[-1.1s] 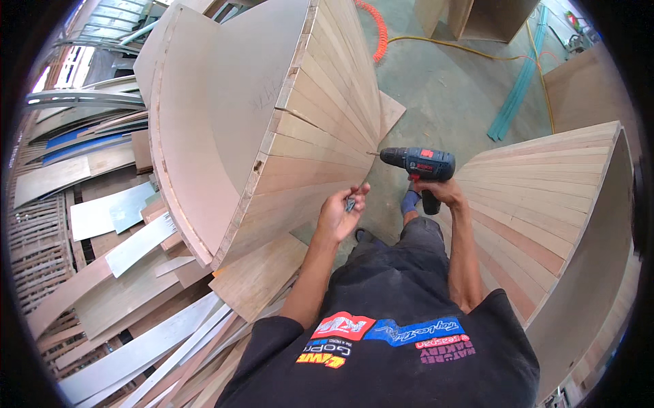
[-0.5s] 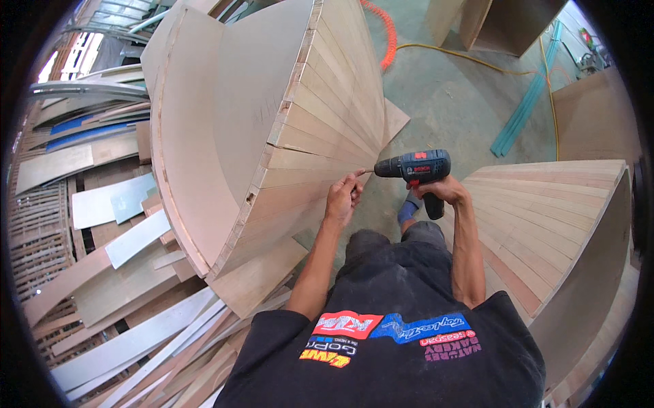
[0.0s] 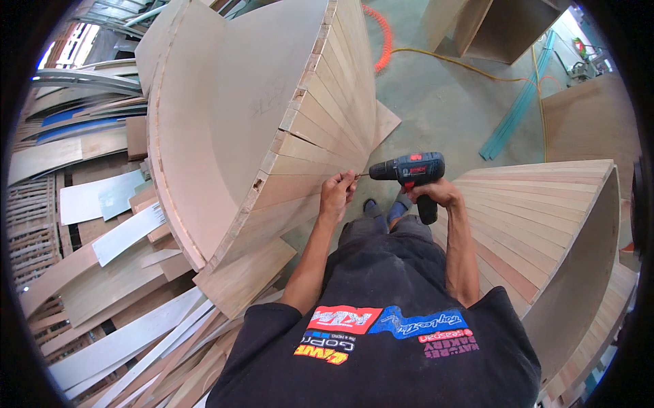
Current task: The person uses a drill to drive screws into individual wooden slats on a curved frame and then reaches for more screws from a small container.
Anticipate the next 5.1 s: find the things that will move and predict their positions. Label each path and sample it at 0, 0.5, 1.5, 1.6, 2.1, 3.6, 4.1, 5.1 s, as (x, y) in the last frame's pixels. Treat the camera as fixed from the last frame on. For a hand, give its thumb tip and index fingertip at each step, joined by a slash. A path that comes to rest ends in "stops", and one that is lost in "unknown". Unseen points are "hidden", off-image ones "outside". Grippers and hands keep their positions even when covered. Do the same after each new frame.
blue cordless drill: (412, 170) (409, 189) (387, 197) (387, 197) (387, 197) (385, 198) (382, 197) (374, 193)
left hand: (352, 171)/(356, 179) (354, 171)/(354, 179) (336, 156)/(344, 164) (336, 156)/(345, 164) (336, 158)/(344, 165) (334, 158)/(344, 166) (306, 220)/(314, 238) (255, 140)/(271, 152)
right hand: (413, 195)/(408, 188) (402, 213)/(400, 201) (371, 211)/(372, 204) (371, 211)/(372, 203) (371, 212)/(372, 203) (369, 211)/(372, 204) (368, 208)/(369, 203) (372, 200)/(371, 191)

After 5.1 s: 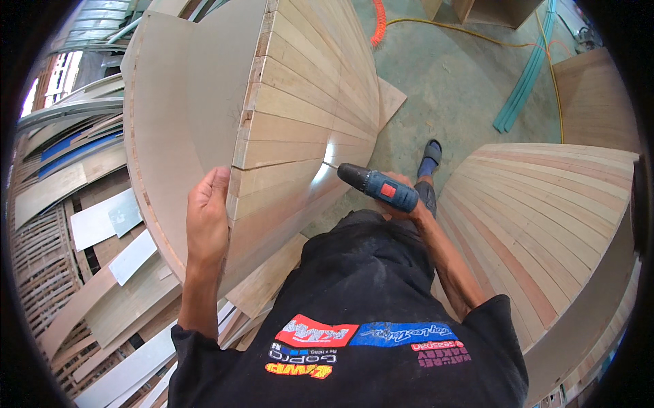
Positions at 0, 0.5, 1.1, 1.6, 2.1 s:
blue cordless drill: (381, 188) (410, 164) (442, 161) (444, 156) (446, 156)
handful of dark screws: hidden (308, 227) (359, 160) (362, 156) hidden
left hand: (219, 163)/(243, 171) (303, 199)/(318, 211) (355, 139)/(363, 140) (360, 138)/(374, 135) (368, 140)/(376, 143)
right hand: (380, 195)/(377, 186) (402, 185)/(404, 171) (430, 186)/(431, 169) (433, 183)/(434, 166) (437, 184)/(436, 168)

